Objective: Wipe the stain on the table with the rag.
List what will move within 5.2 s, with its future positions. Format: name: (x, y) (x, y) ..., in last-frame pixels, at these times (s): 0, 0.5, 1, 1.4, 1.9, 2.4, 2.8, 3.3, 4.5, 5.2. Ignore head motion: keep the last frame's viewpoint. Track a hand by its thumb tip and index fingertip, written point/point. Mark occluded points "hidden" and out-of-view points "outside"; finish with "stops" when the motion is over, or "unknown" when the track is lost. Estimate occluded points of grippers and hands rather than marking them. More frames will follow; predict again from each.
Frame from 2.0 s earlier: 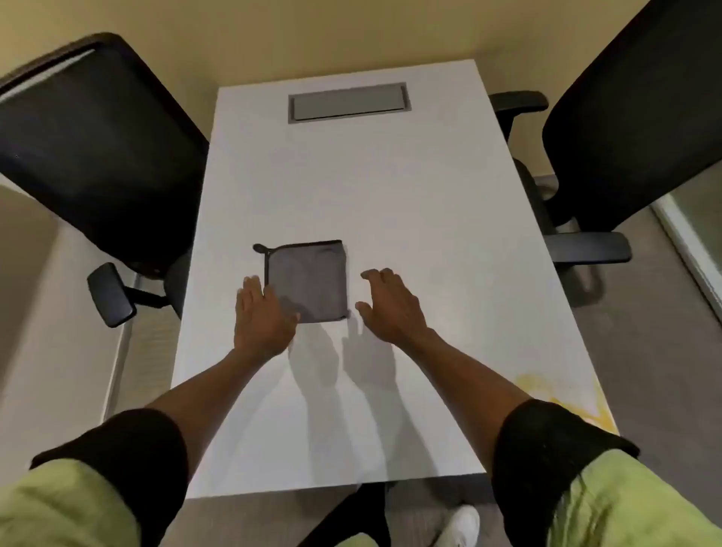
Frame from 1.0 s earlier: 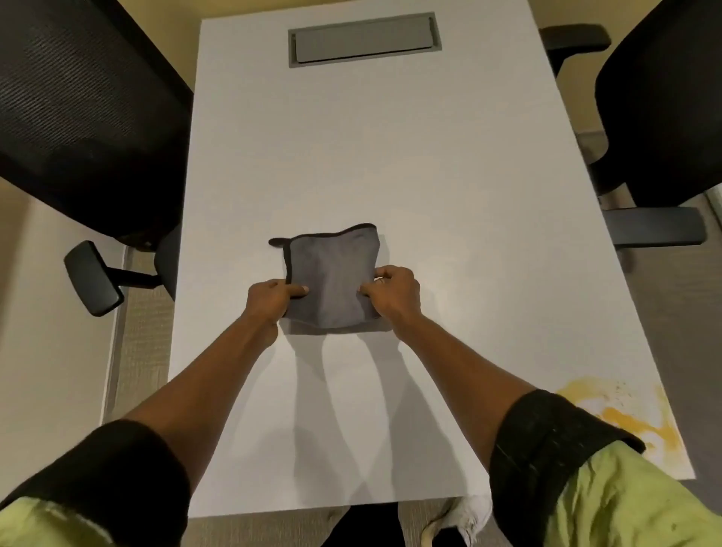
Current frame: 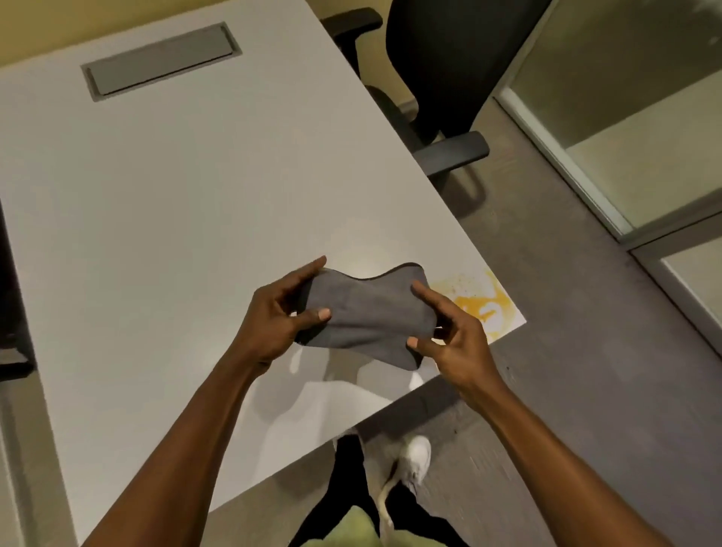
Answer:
grey rag with black trim: (365, 316) (437, 367) (471, 442) (432, 413) (399, 383) (392, 368) (406, 355) (410, 324) (412, 329) (430, 288)
left hand: (328, 313)/(321, 261) (386, 360)/(386, 335) (433, 396)/(435, 385) (399, 380)/(399, 372) (385, 349)/(372, 324) (390, 320)/(373, 276) (375, 305)/(372, 267) (378, 317)/(358, 275) (371, 356)/(353, 315) (371, 356)/(354, 315)
right hand: (411, 343)/(418, 284) (484, 390)/(496, 370) (502, 463)/(499, 419) (469, 444)/(473, 411) (421, 407)/(440, 389) (402, 402)/(383, 362) (397, 385)/(397, 346) (392, 354)/(405, 316) (399, 358)/(404, 320) (415, 314)/(423, 278)

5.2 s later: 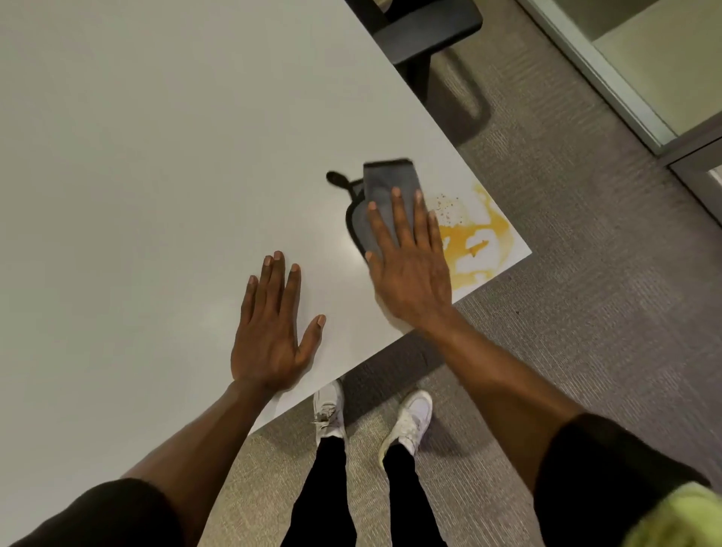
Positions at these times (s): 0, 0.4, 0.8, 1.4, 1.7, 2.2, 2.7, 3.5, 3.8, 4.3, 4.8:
grey rag with black trim: (389, 214) (383, 259) (390, 263) (401, 256) (430, 203) (433, 195) (410, 234) (433, 244) (468, 179) (434, 233) (415, 244)
right hand: (372, 251)/(380, 202) (368, 296)/(378, 245) (369, 302)/(385, 249) (378, 293)/(395, 241) (403, 232)/(427, 188) (411, 233)/(430, 182) (382, 269)/(407, 225) (411, 271)/(420, 227) (448, 193)/(460, 151) (428, 261)/(418, 209) (405, 271)/(399, 218)

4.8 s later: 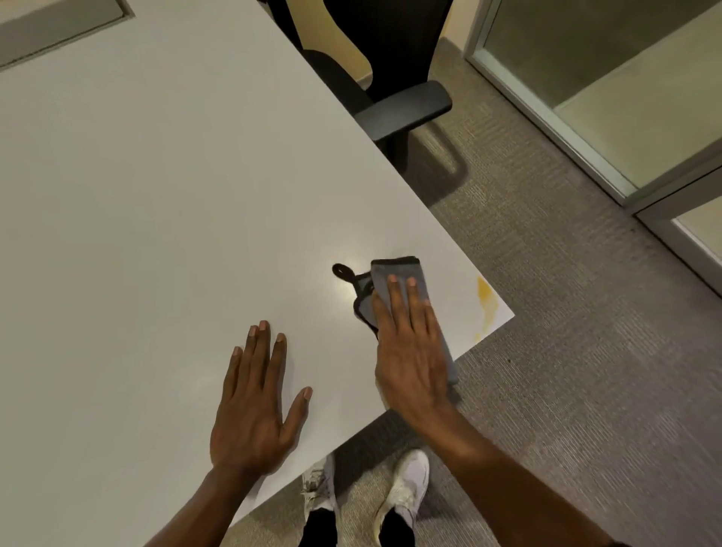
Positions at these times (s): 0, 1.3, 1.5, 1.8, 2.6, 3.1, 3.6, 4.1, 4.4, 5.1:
grey rag with black trim: (400, 310) (385, 282) (413, 240) (368, 319) (456, 258) (451, 310) (447, 328) (475, 286) (412, 342) (369, 324)
right hand: (392, 337)/(383, 285) (377, 296)/(370, 250) (391, 247)/(397, 206) (353, 343)/(349, 293) (434, 270)/(445, 231) (436, 324)/(445, 283) (423, 352)/(437, 311) (456, 291)/(474, 252) (400, 364)/(402, 308) (357, 349)/(335, 299)

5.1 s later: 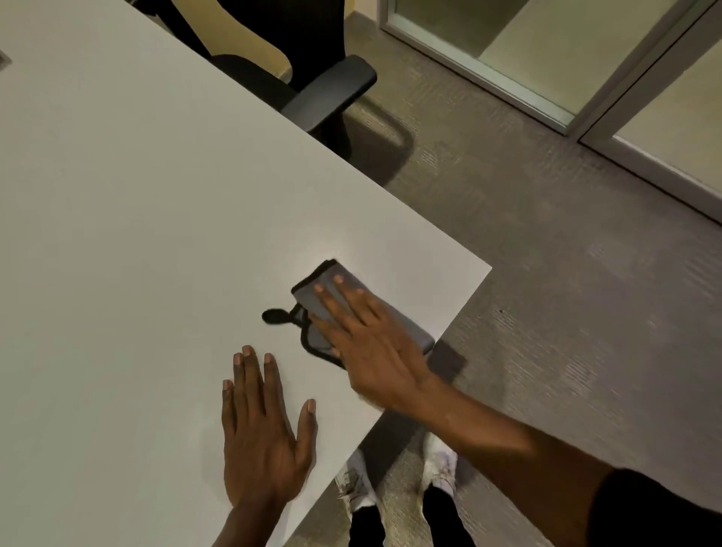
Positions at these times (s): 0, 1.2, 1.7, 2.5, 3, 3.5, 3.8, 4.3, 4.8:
grey rag with black trim: (354, 317) (472, 299) (468, 309) (487, 283) (475, 305) (454, 336) (481, 287) (478, 293) (506, 329)
left hand: (307, 397)/(265, 353) (305, 397)/(264, 352) (339, 359)/(268, 350) (348, 348)/(277, 351) (347, 350)/(277, 349) (341, 348)/(270, 348) (345, 347)/(271, 348) (342, 348)/(272, 348) (403, 340)/(337, 333)
right hand: (349, 345)/(313, 301) (461, 294)/(495, 280) (465, 305)/(481, 292) (479, 289)/(504, 268) (472, 305)/(491, 285) (449, 339)/(471, 308) (477, 296)/(503, 270) (471, 304)/(497, 275) (502, 332)/(505, 301)

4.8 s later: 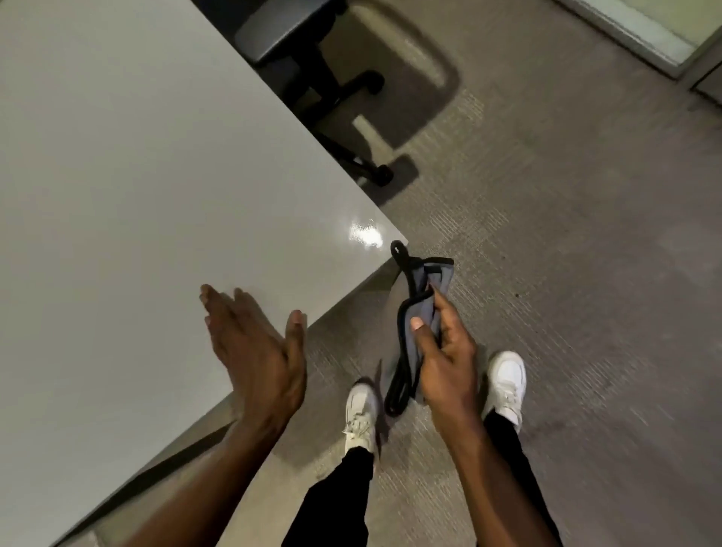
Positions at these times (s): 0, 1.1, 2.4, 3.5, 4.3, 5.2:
grey rag with black trim: (417, 319) (417, 231) (408, 224) (406, 225) (345, 188) (358, 282)
left hand: (286, 309)/(223, 290) (394, 336)/(334, 288) (398, 343)/(333, 290) (400, 341)/(336, 288) (389, 340)/(336, 284) (228, 303)/(202, 293)
right hand: (411, 322)/(425, 287) (443, 256)/(415, 216) (425, 241)/(397, 203) (422, 249)/(397, 212) (387, 216)/(342, 176) (335, 321)/(312, 306)

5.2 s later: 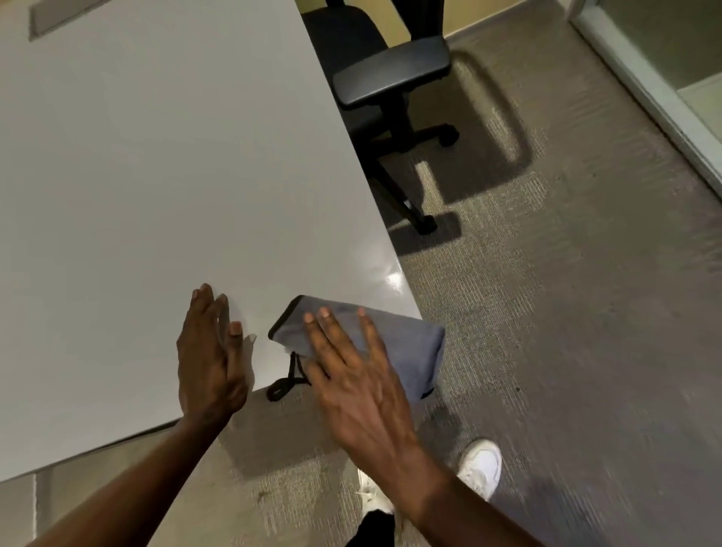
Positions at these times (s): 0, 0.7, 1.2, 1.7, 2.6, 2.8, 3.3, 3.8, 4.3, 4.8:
grey rag with black trim: (363, 346) (332, 337) (377, 222) (386, 239) (381, 237) (350, 282) (392, 318) (325, 365) (415, 316) (323, 395)
left hand: (237, 319)/(219, 297) (236, 318)/(216, 291) (239, 320)/(218, 293) (244, 320)/(216, 293) (253, 326)/(217, 291) (251, 331)/(218, 292) (241, 334)/(213, 289) (224, 349)/(210, 296) (231, 350)/(213, 298) (220, 347)/(213, 299)
right hand: (327, 380)/(312, 351) (305, 361)/(283, 333) (393, 256)/(380, 203) (391, 278)/(392, 219) (366, 251)/(342, 218) (334, 303)/(309, 264) (377, 350)/(374, 287) (300, 400)/(302, 341) (383, 334)/(432, 310) (318, 377)/(352, 362)

